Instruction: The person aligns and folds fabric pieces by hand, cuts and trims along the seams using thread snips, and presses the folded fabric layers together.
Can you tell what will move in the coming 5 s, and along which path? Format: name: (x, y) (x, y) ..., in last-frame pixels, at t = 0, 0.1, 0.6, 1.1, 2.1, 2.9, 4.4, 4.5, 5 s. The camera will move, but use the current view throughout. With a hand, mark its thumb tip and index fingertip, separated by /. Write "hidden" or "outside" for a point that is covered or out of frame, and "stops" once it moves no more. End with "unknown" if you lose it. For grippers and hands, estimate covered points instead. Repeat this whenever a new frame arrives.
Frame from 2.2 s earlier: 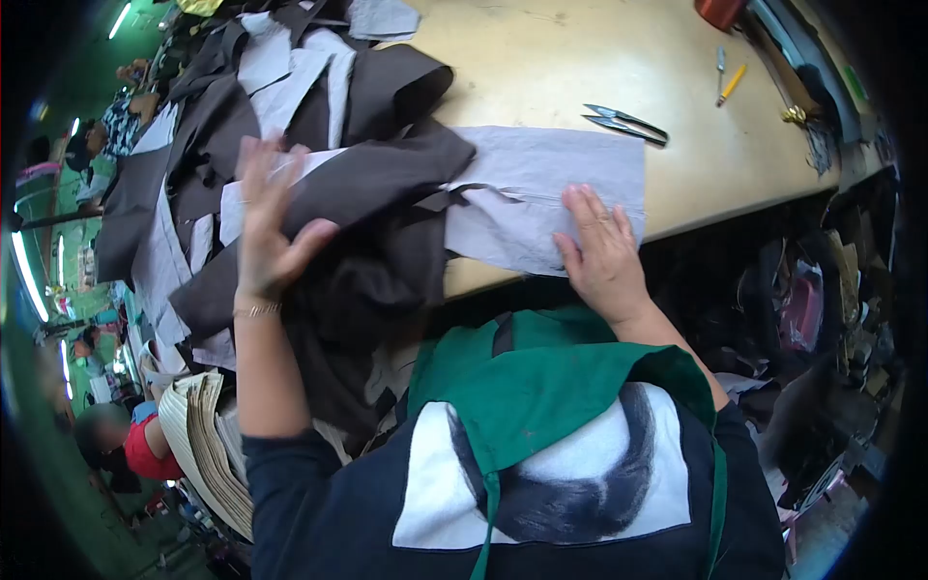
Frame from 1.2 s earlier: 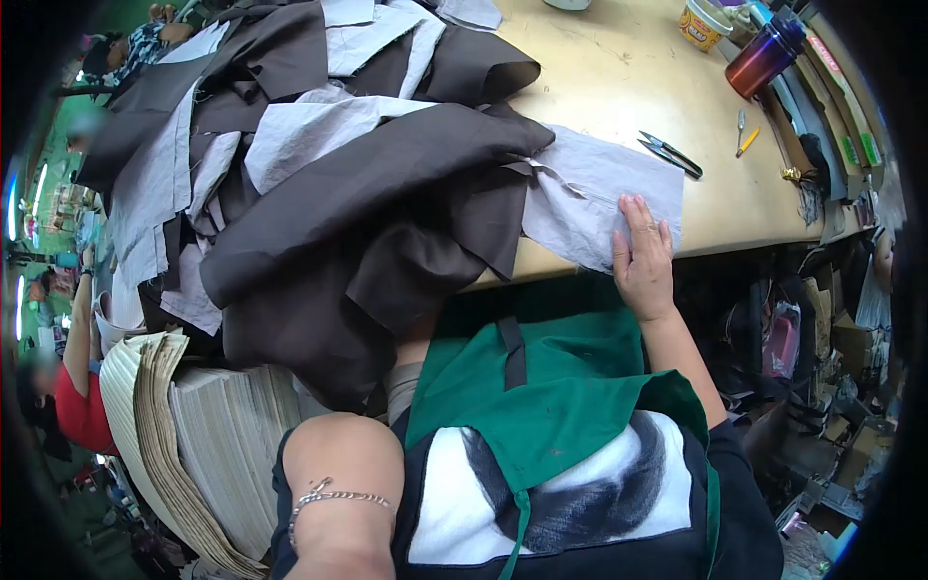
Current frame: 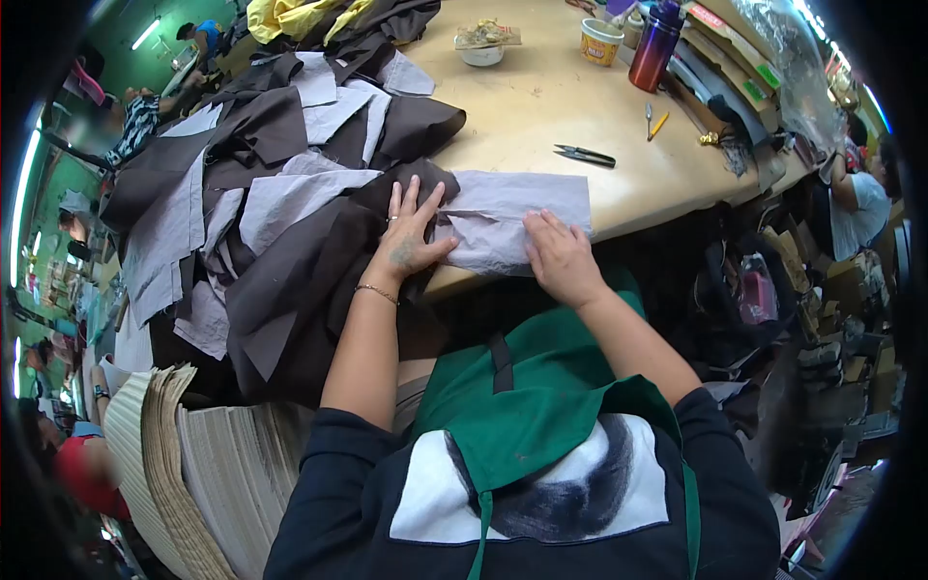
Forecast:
light gray fabric panel with dark brown lining: (464, 217) (465, 221) (465, 216) (471, 210) (478, 193) (480, 204) stops
left hand: (453, 247)/(439, 185) (450, 249)/(443, 186) (452, 244)/(449, 194) (456, 244)/(453, 210) (462, 209)/(458, 183) (498, 221)/(483, 175) (502, 224)/(495, 174) stops
right hand: (531, 249)/(526, 219) (533, 243)/(522, 217) (542, 183)/(534, 162) (529, 194)/(524, 160) (531, 167)/(524, 155) (528, 212)/(510, 202) (548, 211)/(519, 187) (544, 207)/(517, 184) (522, 202)/(490, 180)

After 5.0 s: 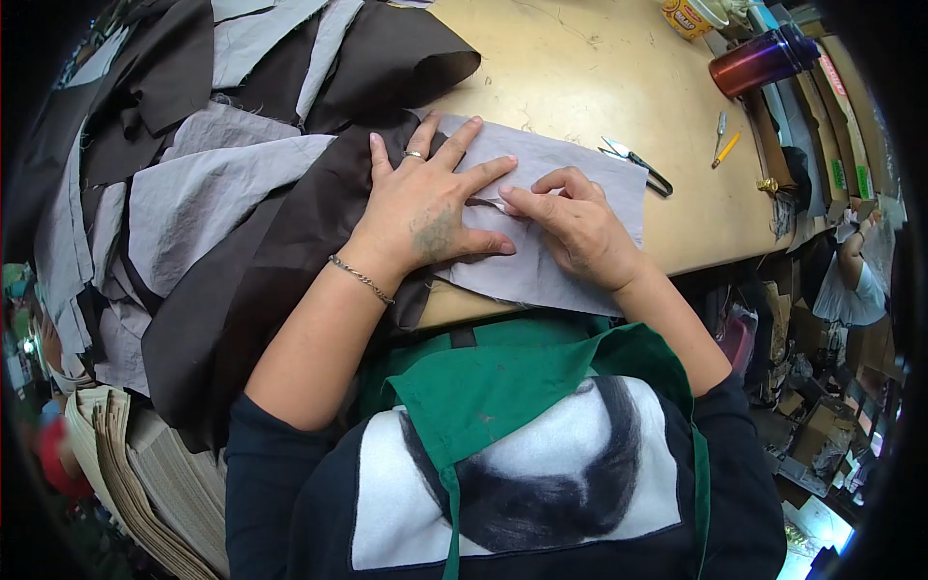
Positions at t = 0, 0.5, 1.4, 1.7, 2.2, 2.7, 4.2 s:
light gray fabric panel with dark brown lining: (486, 217) (482, 216) (524, 233) (517, 223) (497, 225) (509, 243) (494, 238)
right hand: (537, 227)/(500, 192) (546, 231)/(499, 192) (587, 227)/(571, 176) (596, 223)/(594, 171) (540, 229)/(515, 179) (536, 234)/(499, 200) (535, 239)/(499, 197)

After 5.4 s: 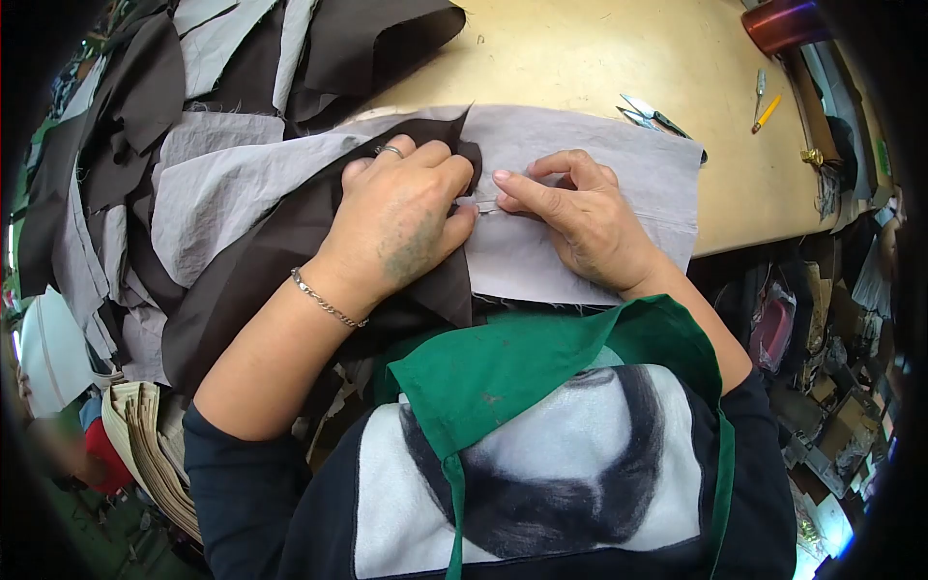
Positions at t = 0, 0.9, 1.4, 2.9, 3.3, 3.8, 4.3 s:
light gray fabric panel with dark brown lining: (486, 220) (476, 219) (469, 218) (478, 224) (477, 224) (464, 229) (465, 229)
left hand: (458, 212)/(448, 194) (450, 217)/(458, 150) (433, 193)/(423, 186) (441, 229)/(447, 220) (437, 232)/(442, 223) (431, 233)/(436, 221) (432, 238)/(434, 217)
right hand: (542, 217)/(488, 178) (528, 234)/(483, 206) (529, 235)/(481, 213) (535, 220)/(479, 195) (531, 229)/(478, 206) (520, 240)/(470, 221) (527, 235)/(465, 215)

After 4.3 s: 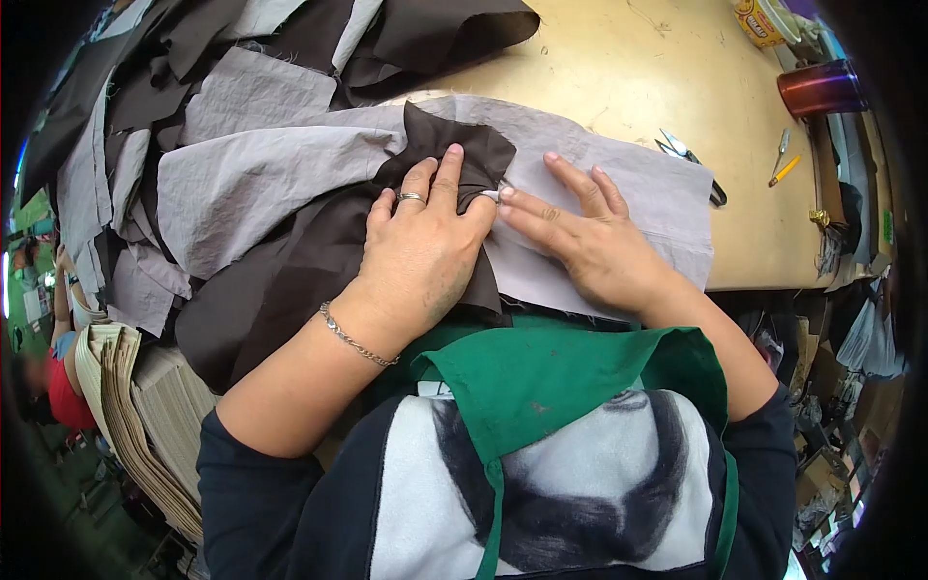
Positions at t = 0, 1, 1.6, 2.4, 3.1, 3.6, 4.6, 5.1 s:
light gray fabric panel with dark brown lining: (500, 225) (502, 226) (504, 230) (503, 226) (522, 182) (510, 191) (527, 184) (533, 181)
left hand: (467, 227)/(472, 207) (481, 215)/(455, 218) (483, 208)/(467, 185) (475, 211)/(448, 202) (515, 249)/(532, 229) (506, 251)/(521, 225) (535, 286)/(551, 243) (533, 305)/(544, 210)
right hand: (557, 241)/(503, 211) (563, 240)/(515, 204) (543, 227)/(506, 196) (568, 216)/(535, 181) (619, 250)/(602, 206) (589, 245)/(556, 202) (630, 256)/(618, 212) (716, 281)/(726, 249)

